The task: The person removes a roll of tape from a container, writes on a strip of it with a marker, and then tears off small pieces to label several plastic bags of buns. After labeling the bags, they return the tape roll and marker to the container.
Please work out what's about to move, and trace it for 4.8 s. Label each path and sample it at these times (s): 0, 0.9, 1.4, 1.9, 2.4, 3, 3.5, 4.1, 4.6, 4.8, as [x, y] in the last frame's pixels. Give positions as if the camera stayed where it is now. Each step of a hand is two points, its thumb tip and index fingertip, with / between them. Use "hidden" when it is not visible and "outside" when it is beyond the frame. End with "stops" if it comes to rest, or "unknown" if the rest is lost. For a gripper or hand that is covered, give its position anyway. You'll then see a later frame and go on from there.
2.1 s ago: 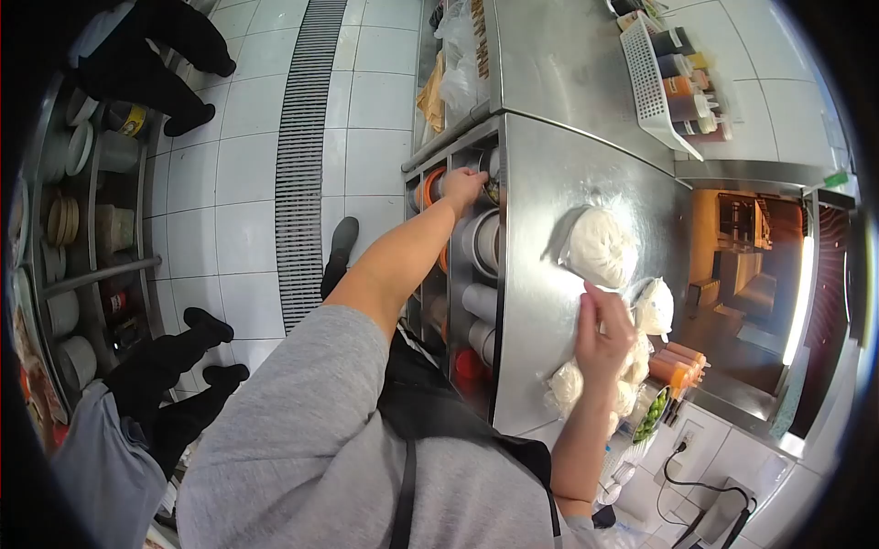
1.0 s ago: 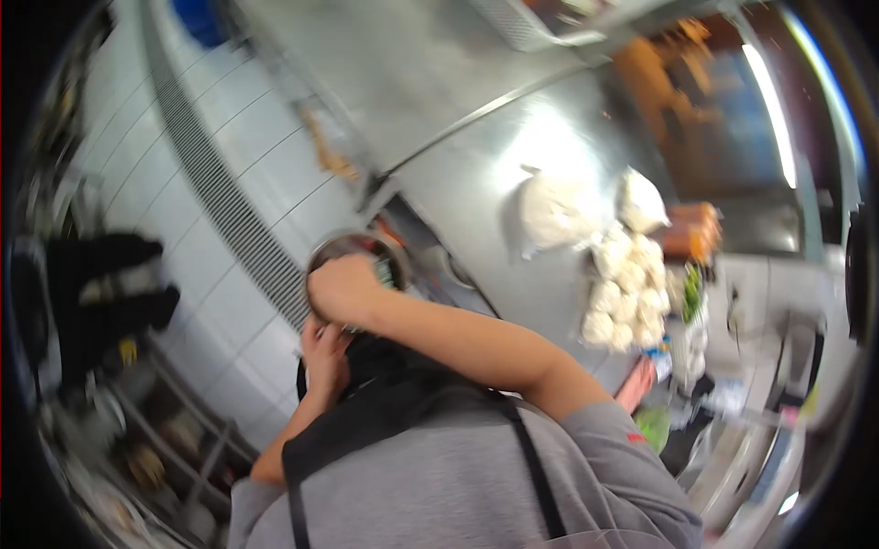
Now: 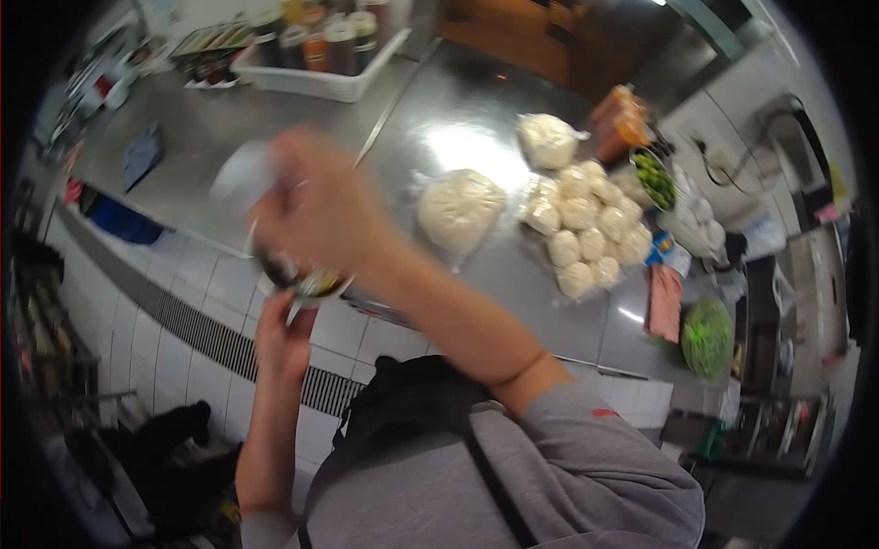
round steel container: [302, 261] [326, 153] stops
white label tape roll: [244, 178] [382, 252] [385, 249] [365, 248] [364, 260] [374, 266] [384, 279] [377, 272] [384, 276] [383, 278]
left hand: [283, 293]/[288, 282] [365, 241]/[387, 223] [370, 237]/[392, 223] [355, 241]/[366, 222] [355, 243]/[360, 226] [359, 245]/[375, 236] [367, 258]/[389, 257] [363, 247]/[379, 248] [370, 249]/[381, 248] [372, 249]/[383, 250]
right hand: [266, 198]/[276, 164] [408, 258]/[400, 238] [396, 268]/[403, 240] [391, 255]/[398, 239] [388, 265]/[394, 259] [398, 263]/[394, 269] [406, 279]/[404, 279] [409, 276]/[405, 271] [400, 285]/[405, 279] [403, 286]/[404, 277]

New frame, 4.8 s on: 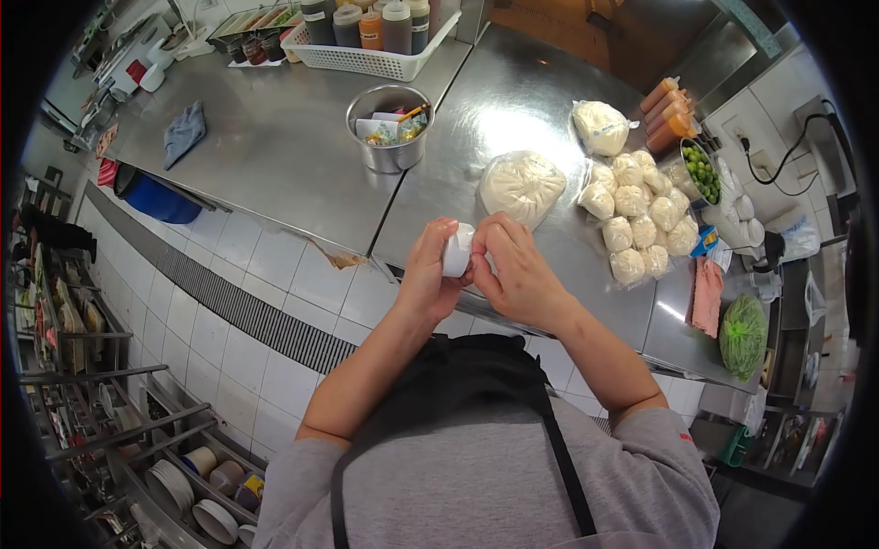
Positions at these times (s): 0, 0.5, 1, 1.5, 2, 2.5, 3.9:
white label tape roll: [457, 250] [432, 236] [469, 230] [471, 234] [459, 239] [466, 241] [503, 236]
left hand: [446, 220]/[455, 223] [427, 237]/[429, 195] [473, 225]/[468, 186] [484, 247]/[474, 199] [474, 254]/[461, 207] [476, 260]/[461, 209] [498, 261]/[500, 205]
right hand: [479, 258]/[481, 249] [478, 272]/[482, 247] [497, 245]/[498, 234] [496, 252]/[497, 247] [495, 242]/[487, 241] [506, 242]/[499, 237] [524, 247]/[526, 238]

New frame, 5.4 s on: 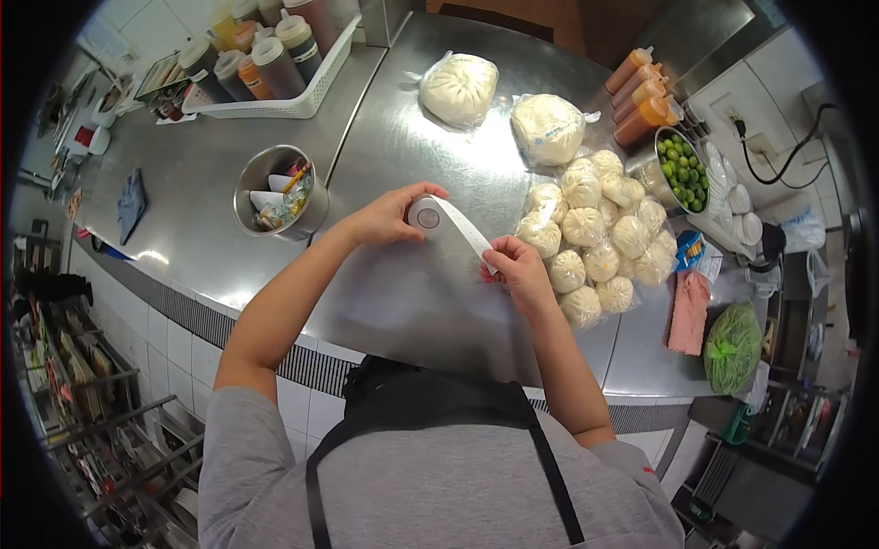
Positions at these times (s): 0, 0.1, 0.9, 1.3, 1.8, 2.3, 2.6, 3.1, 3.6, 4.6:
white label tape roll: [427, 214] [428, 209] [436, 181] [425, 159] stops
left hand: [423, 243]/[446, 200] [421, 231]/[448, 192] [429, 190]/[467, 157] [415, 215]/[416, 147] [394, 296]/[393, 270] [420, 312]/[423, 290] [462, 280]/[472, 258] [483, 295]/[493, 275] [519, 331]/[529, 307] [411, 284]/[404, 274]
right hand: [484, 252]/[486, 252] [483, 254]/[485, 251] [469, 274]/[483, 274] [585, 270]/[592, 268] unknown

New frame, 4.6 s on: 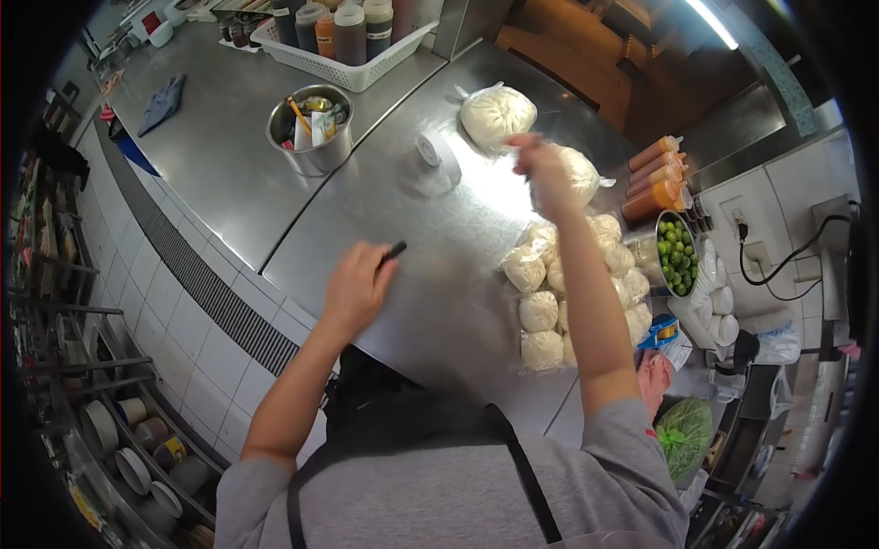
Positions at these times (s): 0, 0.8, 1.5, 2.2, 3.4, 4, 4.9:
white label tape roll: [433, 151] [429, 152] [487, 211] stops
black marker: [529, 162] [476, 190] [463, 306] [490, 325] stops
black marker cap: [394, 251] [382, 224] stops
left hand: [394, 263]/[390, 253] [381, 237]/[378, 214] [444, 308]/[447, 293] stops
right hand: [521, 143]/[510, 145] [448, 198]/[453, 208] [457, 315]/[467, 325] [469, 303]/[472, 319] [457, 304]/[470, 323] stops

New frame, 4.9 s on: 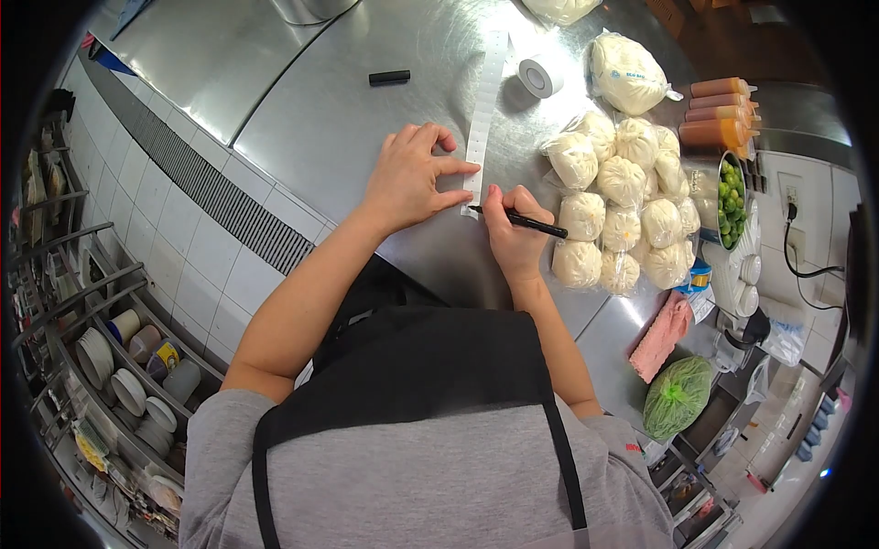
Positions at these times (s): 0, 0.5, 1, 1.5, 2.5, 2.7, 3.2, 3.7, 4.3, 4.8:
black marker: [519, 220] [524, 222] [524, 223] [525, 224] [523, 196] [517, 195] [517, 196] [520, 195] stops
left hand: [463, 198]/[472, 169] [464, 199]/[471, 168] [462, 198]/[472, 169] [464, 198]/[471, 169] [465, 178]/[470, 169] stops
right hand: [492, 187]/[503, 216] [496, 191]/[510, 218] [497, 189]/[509, 218] [499, 192]/[512, 219] [492, 167]/[508, 196] [489, 163]/[504, 192] [488, 164]/[503, 193] [495, 168]/[510, 196] stops

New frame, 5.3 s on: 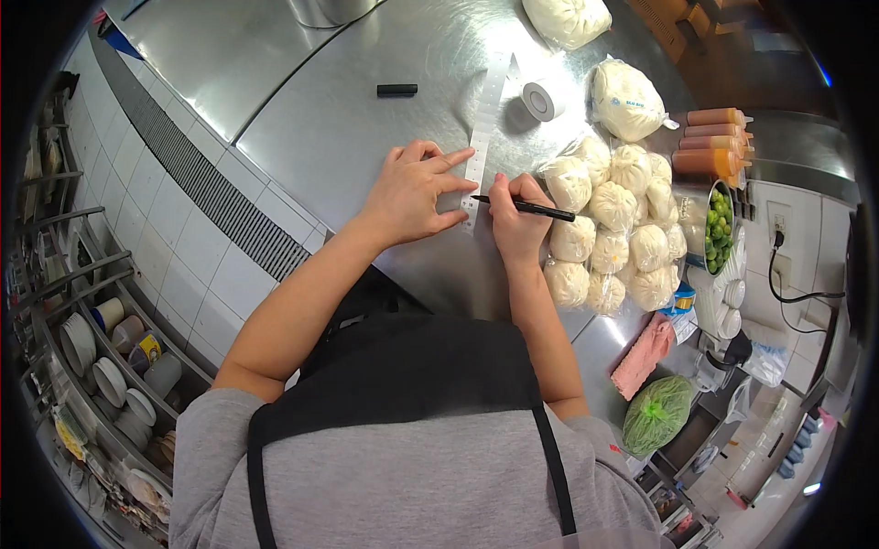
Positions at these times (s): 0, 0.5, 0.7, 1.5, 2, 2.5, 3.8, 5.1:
left hand: [458, 220]/[469, 187] [460, 215]/[471, 170] stops
right hand: [498, 178]/[507, 205] [489, 173]/[500, 202] [489, 173]/[500, 202] [492, 175]/[501, 203] [499, 179]/[509, 205] [498, 177]/[508, 205] [490, 162]/[502, 191] [500, 165]/[511, 193]

